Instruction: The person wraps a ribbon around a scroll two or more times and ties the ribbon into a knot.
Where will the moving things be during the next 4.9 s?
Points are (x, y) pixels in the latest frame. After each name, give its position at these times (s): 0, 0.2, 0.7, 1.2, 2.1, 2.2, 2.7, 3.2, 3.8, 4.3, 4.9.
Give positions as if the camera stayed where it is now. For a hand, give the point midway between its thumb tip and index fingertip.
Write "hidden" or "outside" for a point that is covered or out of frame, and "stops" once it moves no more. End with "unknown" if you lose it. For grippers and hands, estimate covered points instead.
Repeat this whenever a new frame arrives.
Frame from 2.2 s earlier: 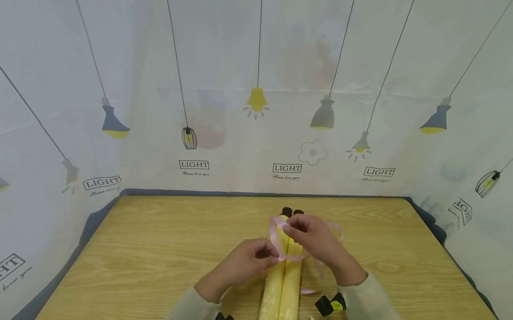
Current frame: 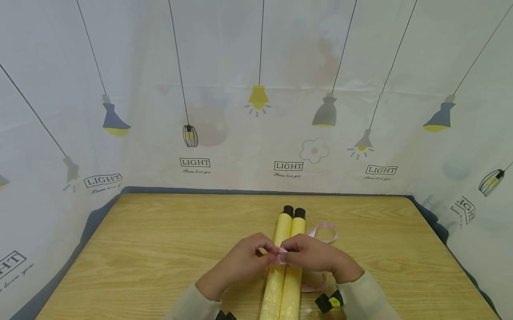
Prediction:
left hand: (277, 251) (279, 254) (279, 257) (280, 250) (251, 254) (249, 254) (247, 252) (246, 251) (245, 250) (245, 249) (235, 239)
right hand: (281, 256) (281, 255) (281, 252) (281, 251) (282, 250) (281, 250) (282, 248) (306, 225) (319, 216) (324, 221) (321, 214)

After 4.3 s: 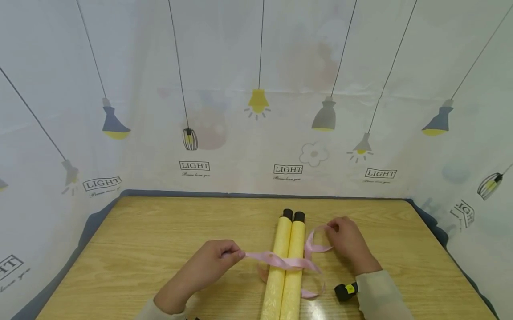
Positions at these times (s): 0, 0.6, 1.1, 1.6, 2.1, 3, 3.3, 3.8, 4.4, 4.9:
pink ribbon: (283, 262) (282, 263) (280, 268) (283, 275) (284, 276) (282, 275) (283, 274) (284, 274) (286, 273) (286, 265)
left hand: (245, 253) (235, 242) (217, 226) (196, 222) (192, 223) (172, 213) (172, 214) (175, 223) (174, 233) (172, 237)
right hand: (324, 224) (321, 217) (337, 232) (361, 245) (375, 253) (379, 261) (384, 265) (388, 262) (391, 264) (393, 264)

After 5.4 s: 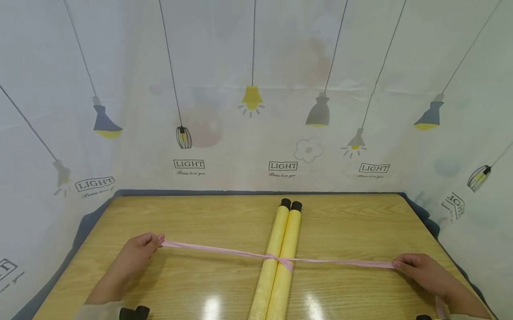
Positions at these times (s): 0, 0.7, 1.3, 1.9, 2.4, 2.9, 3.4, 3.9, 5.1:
left hand: (168, 237) (170, 232) (167, 230) (184, 229) (224, 241) (244, 254) (241, 261) (238, 252) (204, 220)
right hand: (387, 260) (385, 259) (384, 259) (388, 249) (338, 244) (312, 251) (310, 258) (314, 259) (325, 261)

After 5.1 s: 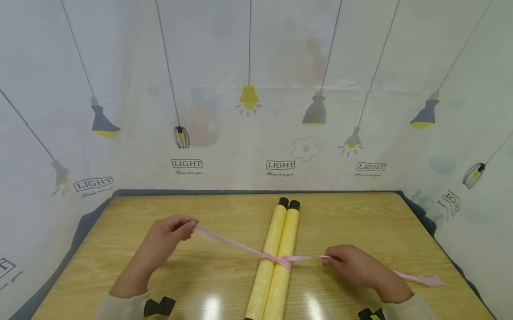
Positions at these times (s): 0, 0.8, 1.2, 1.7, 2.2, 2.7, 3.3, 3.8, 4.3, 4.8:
pink ribbon: (280, 260) (282, 261) (283, 261) (291, 261) (288, 263) (286, 263) (283, 263) (287, 260) (288, 256) (284, 256)
left hand: (202, 219) (258, 187) (301, 187) (327, 207) (312, 211) (298, 220) (281, 233) (281, 251) (285, 253) (281, 243)

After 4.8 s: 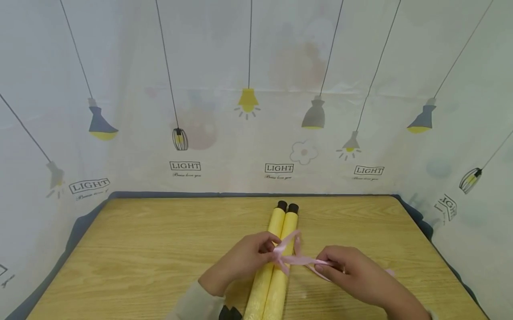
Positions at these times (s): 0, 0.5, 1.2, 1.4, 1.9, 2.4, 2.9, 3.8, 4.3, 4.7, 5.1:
left hand: (279, 246) (274, 241) (274, 239) (273, 238) (273, 238) (280, 240) (278, 236) (268, 225) (267, 228) (272, 246) (274, 249)
right hand: (314, 265) (315, 271) (283, 258) (280, 253) (281, 239) (279, 234) (277, 237) (279, 226) (272, 217) stops

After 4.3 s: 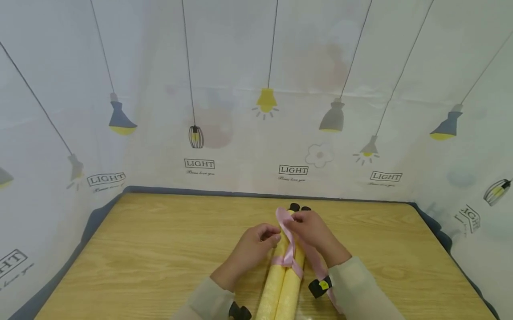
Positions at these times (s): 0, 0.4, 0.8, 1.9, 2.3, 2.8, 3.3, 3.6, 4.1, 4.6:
left hand: (280, 230) (285, 249) (288, 252) (280, 245) stops
right hand: (285, 220) (287, 218) (287, 219) (293, 215) (308, 218) (308, 231) (309, 236) (312, 236) (317, 235) (318, 235)

